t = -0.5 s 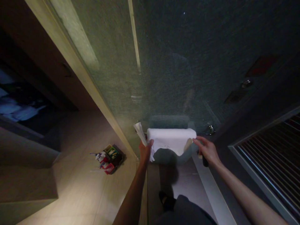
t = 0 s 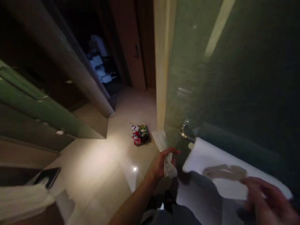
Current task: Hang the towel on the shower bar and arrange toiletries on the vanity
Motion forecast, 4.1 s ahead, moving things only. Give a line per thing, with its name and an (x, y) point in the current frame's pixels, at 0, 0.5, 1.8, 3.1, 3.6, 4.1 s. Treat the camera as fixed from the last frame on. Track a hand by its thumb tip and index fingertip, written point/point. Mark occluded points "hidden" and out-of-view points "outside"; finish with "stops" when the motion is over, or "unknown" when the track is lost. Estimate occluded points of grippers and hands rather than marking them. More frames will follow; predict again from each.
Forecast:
bunch of white toiletry packets: (165, 153) (75, 148) hidden hidden hidden hidden
slim black handheld device: (168, 182) (110, 155) outside hidden hidden outside
left hand: (174, 150)/(175, 150) (82, 148)/(92, 146) outside unknown
right hand: (245, 179)/(245, 176) (102, 154)/(109, 158) outside unknown

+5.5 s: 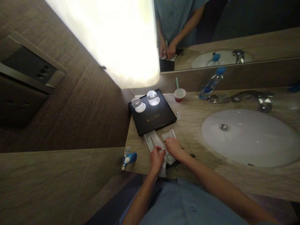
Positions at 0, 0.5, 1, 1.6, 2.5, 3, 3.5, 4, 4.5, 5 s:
bunch of white toiletry packets: (158, 149) (160, 146) (160, 146) (160, 147) (160, 147) (160, 147) (161, 144) stops
slim black handheld device: hidden hidden hidden (218, 158) (206, 158) (194, 147) (190, 152) (184, 150) (190, 152) hidden
small square white packet: (169, 136) (169, 136) (167, 150) (204, 146) (195, 157) (184, 149) hidden hidden hidden hidden
left hand: (164, 150)/(162, 149) (166, 150)/(164, 149) (161, 143)/(161, 145) (179, 150)/(185, 150) (173, 133)/(178, 134) (182, 151)/(182, 155) (164, 152)/(162, 151) (168, 153)/(168, 155) (170, 153)/(169, 155) (171, 154)/(170, 156)

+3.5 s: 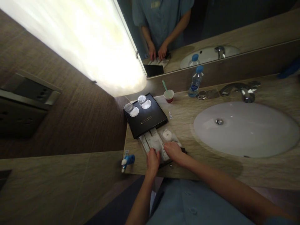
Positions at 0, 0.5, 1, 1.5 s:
left hand: (158, 151)/(156, 150) (162, 152)/(163, 154) (164, 152)/(164, 154) (165, 153)/(165, 155)

